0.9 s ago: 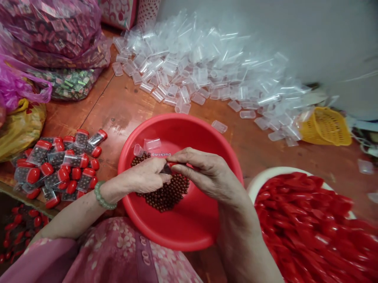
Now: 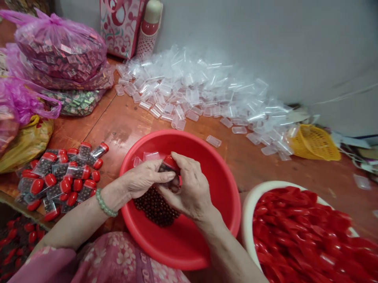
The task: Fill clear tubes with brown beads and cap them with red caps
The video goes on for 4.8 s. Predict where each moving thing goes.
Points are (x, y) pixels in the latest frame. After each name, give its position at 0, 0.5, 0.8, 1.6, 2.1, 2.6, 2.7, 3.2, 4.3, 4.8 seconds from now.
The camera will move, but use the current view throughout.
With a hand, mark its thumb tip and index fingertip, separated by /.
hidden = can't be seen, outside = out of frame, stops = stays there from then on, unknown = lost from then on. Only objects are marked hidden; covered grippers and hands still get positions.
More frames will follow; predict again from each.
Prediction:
clear plastic tube: (167, 171) (161, 176) (162, 176) (158, 180) (143, 177) hidden hidden hidden hidden hidden
red cap: (171, 162) (169, 163) (166, 165) (160, 167) (147, 163) hidden hidden hidden hidden hidden
clear plastic tube: (151, 156) (151, 156) (151, 156) (151, 156) (151, 156) (151, 156) (151, 156) (169, 155) (145, 202) (158, 186)
red plastic basin: (180, 200) (180, 200) (180, 200) (180, 200) (180, 200) (180, 200) (180, 200) (180, 200) (179, 181) (178, 195)
left hand: (183, 177)/(176, 179) (171, 154)/(173, 175) (162, 154)/(169, 168) (157, 152)/(174, 173) (141, 151)/(152, 172) (93, 153)/(85, 151) (98, 153)/(93, 150) (144, 163)/(145, 156) (139, 161)/(147, 159) (152, 193)/(161, 190)
right hand: (159, 178)/(169, 151) (154, 180)/(162, 153) (152, 182)/(161, 155) (150, 188)/(153, 157) (147, 185)/(144, 155) (160, 161)/(154, 152) (158, 162)/(151, 155) (164, 160)/(168, 153) (141, 202)/(150, 204) (153, 182)/(155, 188)

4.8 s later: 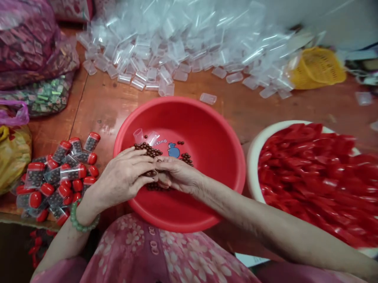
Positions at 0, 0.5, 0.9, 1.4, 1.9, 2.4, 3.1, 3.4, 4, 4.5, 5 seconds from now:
clear plastic tube: (154, 171) (170, 170) (175, 175) (178, 171) (174, 172) (147, 165) (150, 164) (155, 166) (160, 165) (155, 165) (156, 166)
red cap: hidden hidden hidden hidden (264, 165) (168, 162) (171, 160) (192, 146) (182, 157) (179, 147) (163, 144)
left hand: (152, 177)/(160, 170) (170, 171)/(165, 156) (173, 170)/(169, 158) (180, 178)/(174, 157) (173, 179)/(171, 154) (166, 163)/(157, 158) (170, 162)/(161, 160) (167, 175)/(167, 157) (167, 168)/(171, 155) (166, 168)/(171, 154) (164, 175)/(175, 155)
right hand: (150, 166)/(154, 169) (162, 175)/(159, 172) (274, 178)/(275, 179) (266, 181)/(267, 187) (285, 172)/(301, 160) (179, 167)/(183, 153) (166, 166)/(163, 158) (184, 151)/(183, 144) (175, 162)/(178, 152) (174, 153)/(176, 142) (165, 147)/(157, 138)

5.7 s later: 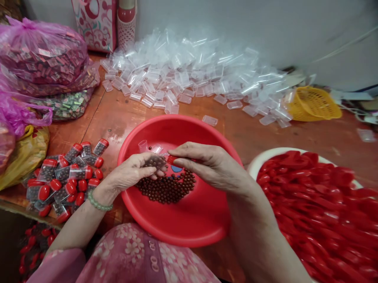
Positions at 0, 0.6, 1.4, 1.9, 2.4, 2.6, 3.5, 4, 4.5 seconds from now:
clear plastic tube: (156, 164) (157, 163) (155, 159) (152, 157) (154, 162) (155, 163) (149, 163) (153, 165) (131, 167)
red cap: (172, 160) (168, 154) (157, 147) (156, 147) (158, 150) (159, 152) (151, 151) (154, 155) (134, 158)
left hand: (163, 172)/(167, 166) (164, 170)/(168, 161) (164, 166)/(165, 160) (162, 158)/(160, 158) (153, 139)/(161, 157) (144, 133)/(162, 162) (148, 137)/(163, 153) (151, 149)/(156, 158) (130, 149)/(135, 160)
right hand: (175, 162)/(165, 158) (170, 157)/(161, 152) (161, 150)/(154, 144) (145, 170)/(150, 139) (148, 168)/(151, 143) (153, 167)/(157, 142) (143, 174)/(145, 145) (148, 173)/(147, 148) (141, 177)/(133, 151)

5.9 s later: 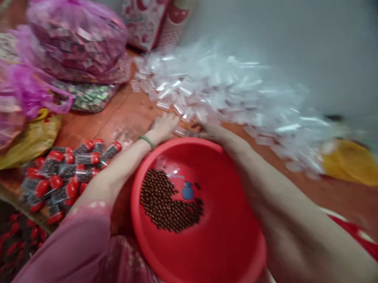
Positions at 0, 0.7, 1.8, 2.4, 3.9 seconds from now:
clear plastic tube: hidden (194, 187) (181, 188) (180, 188) (171, 215)
clear plastic tube: hidden (170, 134) (179, 148) (181, 149) hidden
left hand: (171, 128)/(176, 125) (185, 124)/(176, 123) (178, 156)/(191, 139) (178, 157)/(195, 142) (185, 173)/(194, 168)

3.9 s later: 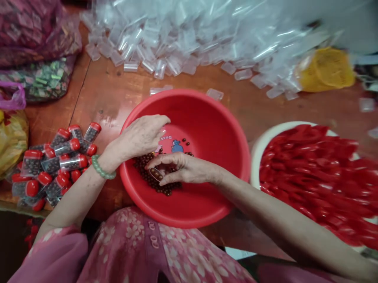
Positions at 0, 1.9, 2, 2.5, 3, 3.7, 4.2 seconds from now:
clear plastic tube: (157, 174) (188, 162) (189, 163) (188, 167) (172, 173) (181, 163) (176, 157)
red cap: hidden hidden hidden (239, 190) (189, 165) (207, 170) (196, 162)
left hand: (161, 132)/(169, 125) (205, 173)/(201, 160) (205, 179)/(202, 162) (211, 181)/(204, 165) (195, 190)/(189, 176) (203, 178)/(191, 167) (207, 171)/(193, 159)
right hand: (160, 184)/(147, 171) (268, 169)/(265, 168) (276, 171)/(277, 165) (265, 171)/(258, 159) (190, 170)/(189, 169) (225, 158)/(217, 133) (217, 160)/(227, 150)

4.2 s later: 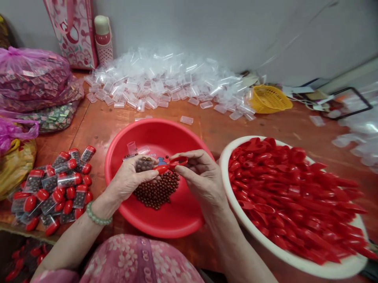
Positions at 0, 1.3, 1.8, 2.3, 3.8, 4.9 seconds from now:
red cap: (162, 169) (159, 165) (161, 167) (157, 168) (150, 155) (145, 160)
left hand: (164, 173)/(159, 167) (160, 167)/(158, 168) (161, 165)/(159, 170) (156, 162)/(149, 167) (163, 171)/(157, 167) (157, 169)/(154, 177)
right hand: (174, 166)/(181, 159) (156, 168)/(149, 156) (156, 173)/(154, 162) (161, 174)/(151, 170) (152, 157)/(148, 151) (140, 179)/(142, 154)

